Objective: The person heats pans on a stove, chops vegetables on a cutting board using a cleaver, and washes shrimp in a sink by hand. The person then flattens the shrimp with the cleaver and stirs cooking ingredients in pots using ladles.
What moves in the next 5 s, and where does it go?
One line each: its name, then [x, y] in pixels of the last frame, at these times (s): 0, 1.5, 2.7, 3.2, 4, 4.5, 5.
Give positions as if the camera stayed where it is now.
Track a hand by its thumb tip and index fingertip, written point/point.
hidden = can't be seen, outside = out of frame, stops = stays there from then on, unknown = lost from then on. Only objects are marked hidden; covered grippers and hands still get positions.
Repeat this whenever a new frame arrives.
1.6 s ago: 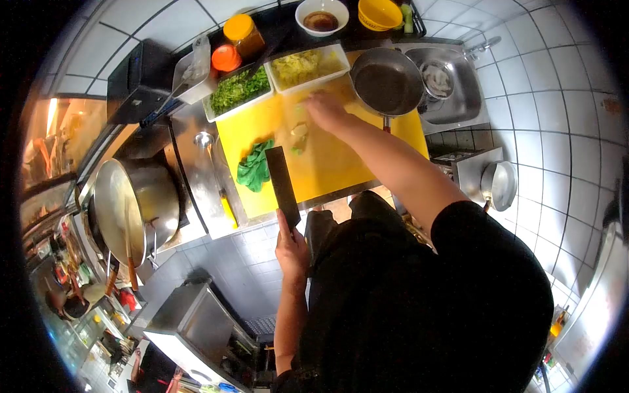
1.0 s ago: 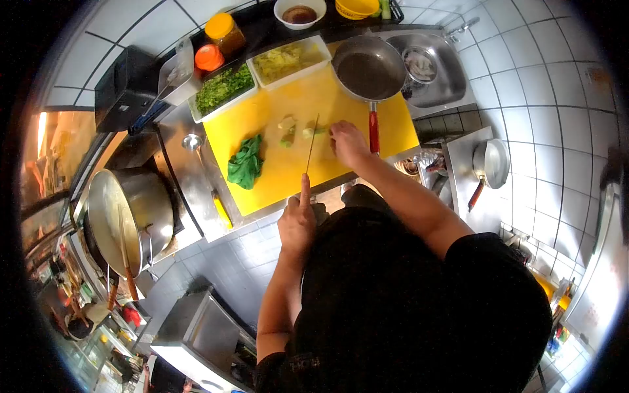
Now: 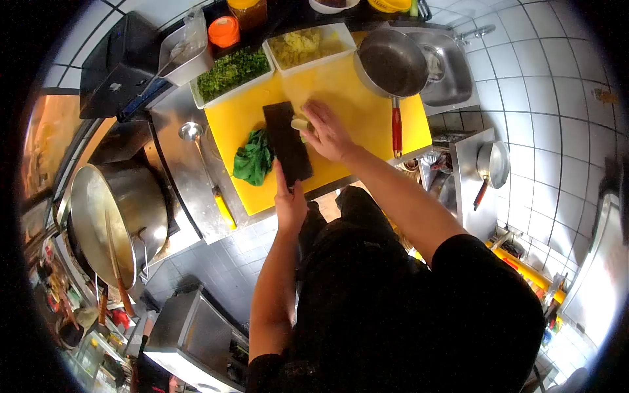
cleaver with wooden handle: [288, 143] [172, 362] hidden hidden [288, 201] [303, 167] [327, 147]
metal saucepan with red handle: [391, 63] [391, 63] [391, 63] [395, 65] [403, 68] [519, 159] [499, 219]
left hand: [297, 183]/[275, 162] [233, 374]/[207, 378] [86, 345]/[73, 338] unknown
right hand: [306, 131]/[305, 107] [190, 392]/[164, 383] unknown

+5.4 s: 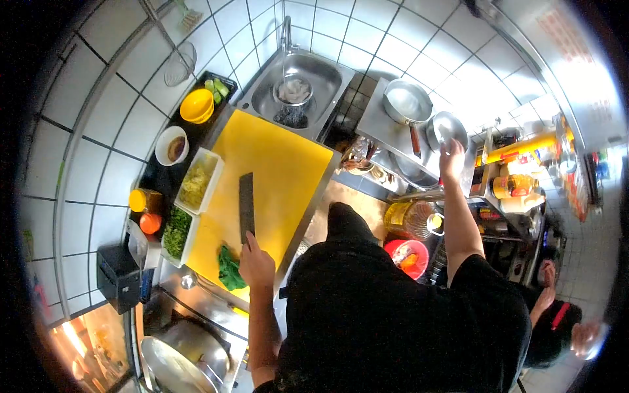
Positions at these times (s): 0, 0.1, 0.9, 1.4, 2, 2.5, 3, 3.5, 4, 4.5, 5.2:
cleaver with wooden handle: [247, 208] [244, 203] [242, 192] stops
left hand: [260, 251]/[247, 233] [258, 243]/[246, 225] [265, 134]/[249, 129] stops
right hand: [440, 145]/[448, 140] [405, 119]/[408, 113] [286, 88]/[291, 87] [284, 93]/[285, 89] [284, 86]/[286, 85] [280, 88]/[282, 81] [283, 96]/[283, 90] [281, 90]/[284, 90] [290, 76]/[292, 76] [290, 93]/[291, 92] [281, 89]/[281, 86]

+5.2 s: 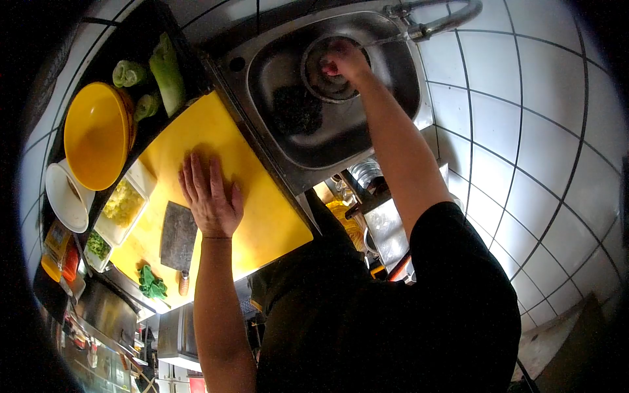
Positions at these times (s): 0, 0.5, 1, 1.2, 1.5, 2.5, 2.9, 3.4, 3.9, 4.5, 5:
right hand: [326, 53]/[329, 44] [346, 65]/[345, 55] [332, 74]/[335, 68] [330, 61]/[330, 57] [325, 62]/[328, 48] [327, 58]/[332, 48] [327, 55]/[330, 54] [338, 56]/[349, 48] [338, 54]/[333, 51] [344, 59]/[352, 52] [330, 65]/[340, 47]

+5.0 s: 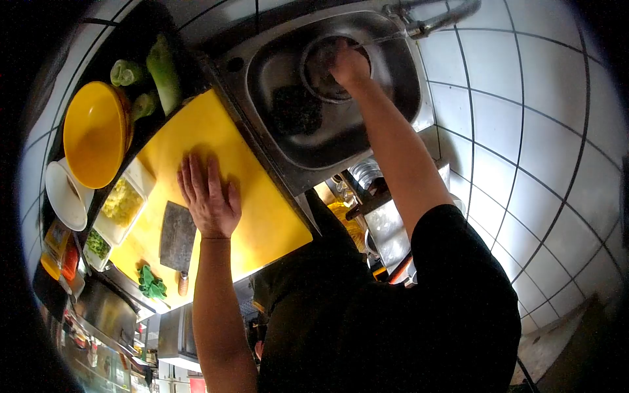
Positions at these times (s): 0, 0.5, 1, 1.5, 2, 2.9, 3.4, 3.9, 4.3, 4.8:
handful of raw shrimp: hidden hidden hidden [340, 70] [342, 46] [349, 44] [346, 54] [355, 59] [415, 48] [390, 101]
right hand: [330, 65]/[340, 47] [317, 66]/[334, 46] [315, 71]/[335, 44] [334, 55]/[331, 52] [354, 38]/[345, 31] [353, 36]/[346, 32] [353, 37]/[339, 34] [353, 37]/[345, 44] [400, 18]/[394, 26] [381, 84]/[382, 84]

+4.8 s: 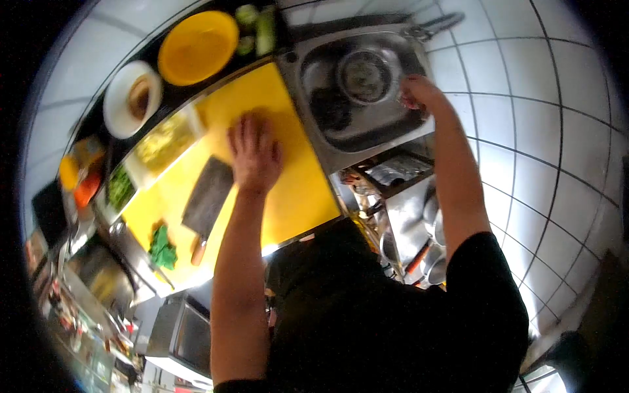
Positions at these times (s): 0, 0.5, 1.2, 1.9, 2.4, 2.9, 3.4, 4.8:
cleaver with wooden handle: [207, 199] [211, 193] [192, 257] [193, 233] [223, 241] [204, 232] [223, 236] [179, 222]
handful of raw shrimp: [408, 98] [232, 154] [222, 159] [202, 225] [230, 162] [214, 213] [223, 160] [200, 211]
left hand: [277, 143]/[267, 120] [210, 253]/[195, 235] [203, 303]/[194, 293] [205, 295]/[187, 285] [214, 288]/[203, 272] [207, 293]/[195, 281] [217, 290]/[207, 276] [196, 274]/[181, 257]
right hand: [401, 84]/[402, 85] [252, 166]/[245, 134] [211, 188]/[209, 174] [222, 234]/[223, 230] [250, 181]/[248, 168] [238, 220]/[235, 210] [244, 172]/[247, 159] [228, 212]/[229, 192]

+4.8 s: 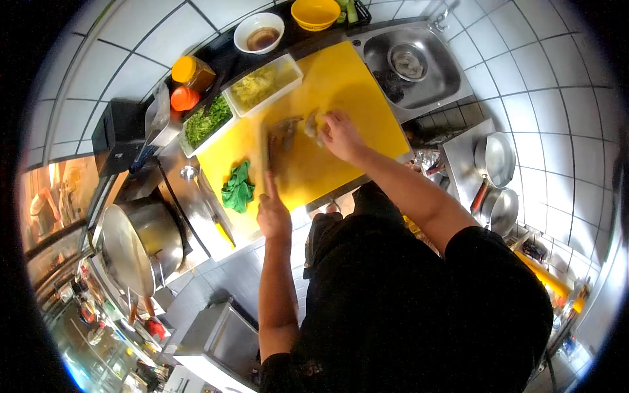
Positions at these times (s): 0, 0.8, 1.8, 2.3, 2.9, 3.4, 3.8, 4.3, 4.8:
cleaver with wooden handle: [264, 155] [295, 145] [256, 276] [238, 330] [183, 339] [145, 320] [130, 318] [146, 370] [298, 254]
handful of raw shrimp: [297, 129] [294, 135] [249, 274] [233, 329] [180, 338] [141, 318] hidden hidden hidden
left hand: [275, 202]/[267, 174] [305, 180]/[302, 184] [286, 291]/[289, 292] [263, 335]/[268, 336] [203, 348]/[207, 349] [157, 327]/[161, 329] [132, 322]/[134, 322] [173, 377]/[175, 376] [291, 302]/[287, 289]
right hand: [321, 132]/[323, 116] [282, 146]/[289, 120] [245, 239]/[232, 224] [292, 194]/[288, 178] [260, 225]/[263, 207] [306, 237]/[313, 219] [327, 256]/[339, 239] [321, 270]/[333, 255] [458, 270]/[460, 266]

